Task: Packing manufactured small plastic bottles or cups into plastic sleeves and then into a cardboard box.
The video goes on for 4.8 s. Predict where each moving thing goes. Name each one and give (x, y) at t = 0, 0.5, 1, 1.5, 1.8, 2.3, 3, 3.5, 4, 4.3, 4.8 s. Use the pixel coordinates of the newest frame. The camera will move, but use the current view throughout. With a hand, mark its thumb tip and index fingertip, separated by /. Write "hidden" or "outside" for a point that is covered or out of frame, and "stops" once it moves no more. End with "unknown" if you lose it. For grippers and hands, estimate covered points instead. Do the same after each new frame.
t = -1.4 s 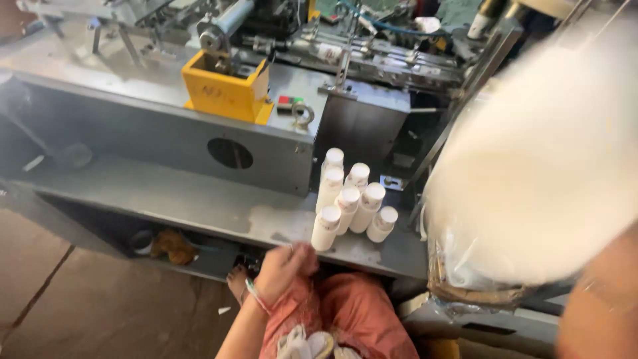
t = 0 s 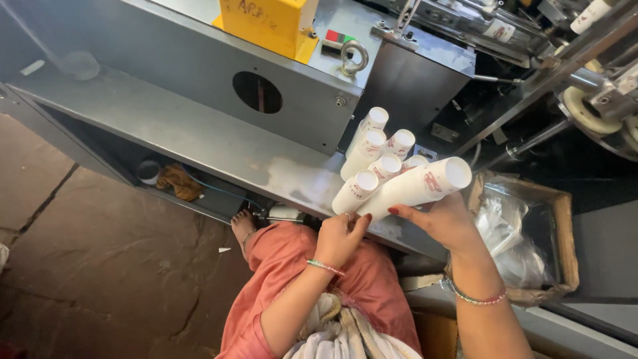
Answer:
stack of white paper cups: (414, 188) (417, 186) (490, 175) (439, 211) (421, 212) (398, 195) (449, 202) (361, 234) (300, 169) stops
stack of white paper cups: (416, 165) (416, 165) (416, 165) hidden hidden hidden (379, 202) stops
stack of white paper cups: hidden hidden (382, 201) (404, 192) (409, 187) stops
clear plastic sleeve: hidden hidden hidden hidden hidden hidden hidden hidden hidden (551, 198) (523, 229)
left hand: (368, 217)/(360, 224) (376, 213)/(371, 226) (371, 222)/(363, 229) (383, 217)/(377, 219) (375, 222)/(369, 227) (369, 214)/(358, 226) (372, 218)/(359, 230) (365, 252)/(359, 224) (300, 185)/(286, 168) (321, 210)/(318, 208) (502, 222)/(476, 221)
right hand: (392, 212)/(403, 176) (393, 211)/(403, 176) (437, 193)/(460, 167) (426, 228)/(439, 204) (414, 223)/(427, 192) (391, 213)/(399, 185) (418, 224)/(434, 191) (459, 240)/(457, 229) (501, 220)/(503, 217) (570, 215)/(563, 210) (551, 236)/(550, 228)

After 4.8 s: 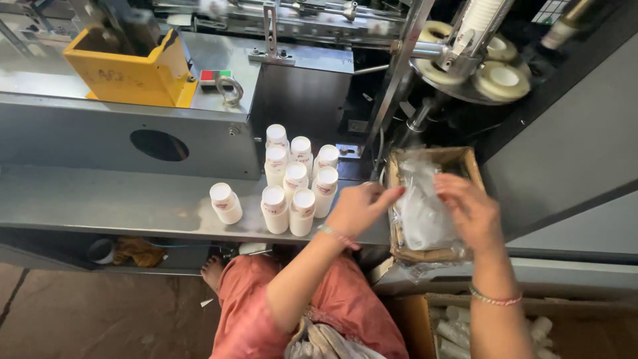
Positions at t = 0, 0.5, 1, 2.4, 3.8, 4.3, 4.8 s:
stack of white paper cups: (302, 211) (302, 211) (302, 211) (302, 211) (338, 316) (412, 307) hidden
clear plastic sleeve: (421, 194) (381, 164) (352, 221) (334, 289) (341, 301) (413, 307) hidden
left hand: (398, 195)/(385, 200) (360, 173)/(367, 168) (336, 245)/(342, 234) (327, 268)/(323, 267) (346, 284)/(349, 268) (339, 282)/(344, 284) (348, 331)/(348, 341)
right hand: (444, 193)/(440, 186) (422, 209)/(422, 197) (376, 239)/(369, 230) (331, 238)/(331, 241) (356, 238)/(354, 235) (436, 317)/(441, 305) (443, 232)/(449, 227)

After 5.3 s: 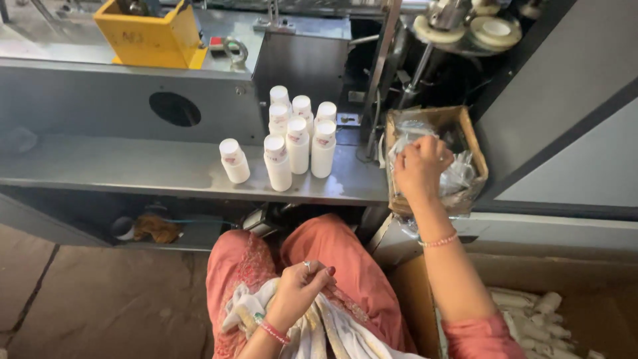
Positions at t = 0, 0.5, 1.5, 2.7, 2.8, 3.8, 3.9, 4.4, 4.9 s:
clear plastic sleeve: hidden (407, 174) (312, 217) (357, 195) (356, 193) (355, 201) (352, 215) (345, 232) (341, 231)
left hand: (329, 270)/(330, 280) (334, 240)/(334, 242) (306, 224)/(302, 225) (305, 230)/(310, 229) (303, 225)/(308, 222) (290, 209)/(293, 210) (285, 208)/(290, 212) (315, 229)/(322, 205) (327, 220)/(322, 227)
right hand: (395, 160)/(406, 157) (420, 194)/(417, 181) (326, 173)/(328, 168) (380, 162)/(377, 168) (391, 164)/(389, 172) (412, 207)/(405, 208) (426, 209)/(410, 207) (328, 230)/(324, 227) (324, 209)/(327, 208)

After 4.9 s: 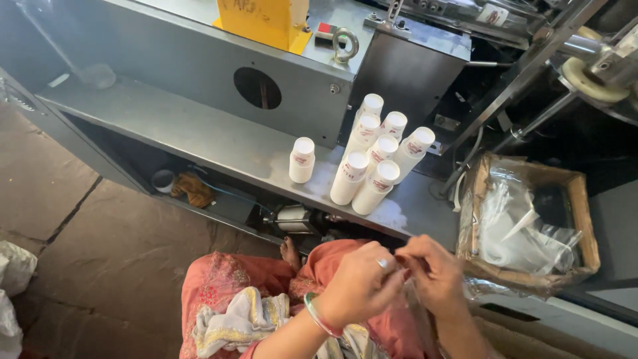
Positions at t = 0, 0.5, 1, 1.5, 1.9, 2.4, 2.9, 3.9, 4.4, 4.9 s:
stack of white paper cups: (376, 186) (376, 186) (376, 272) outside (504, 355) hidden hidden hidden hidden hidden
stack of white paper cups: (413, 151) (413, 151) (413, 151) (413, 151) (413, 151) (413, 151) (413, 151) (413, 151) (413, 151) (406, 167)
clear plastic sleeve: (411, 294) (405, 223) (373, 287) (417, 341) (497, 352) hidden hidden hidden hidden hidden
clear plastic sleeve: hidden hidden hidden hidden hidden (571, 266) (492, 329) (385, 317) (367, 285) (350, 271)
left hand: (399, 277)/(390, 281) (372, 204)/(376, 203) (357, 239)/(359, 233) (411, 327)/(407, 306) (408, 307)/(411, 303) (401, 302)/(400, 303) (467, 351)/(467, 319) (373, 277)/(378, 259) (349, 268)/(353, 246) (361, 272)/(348, 277)
right hand: (395, 258)/(397, 257) (414, 178)/(416, 175) (385, 227)/(386, 221) (453, 292)/(456, 289) outside/(518, 358) (574, 294)/(585, 294) (494, 349)/(497, 345) (400, 300)/(400, 307) (378, 272)/(373, 278) (412, 158)/(423, 148)

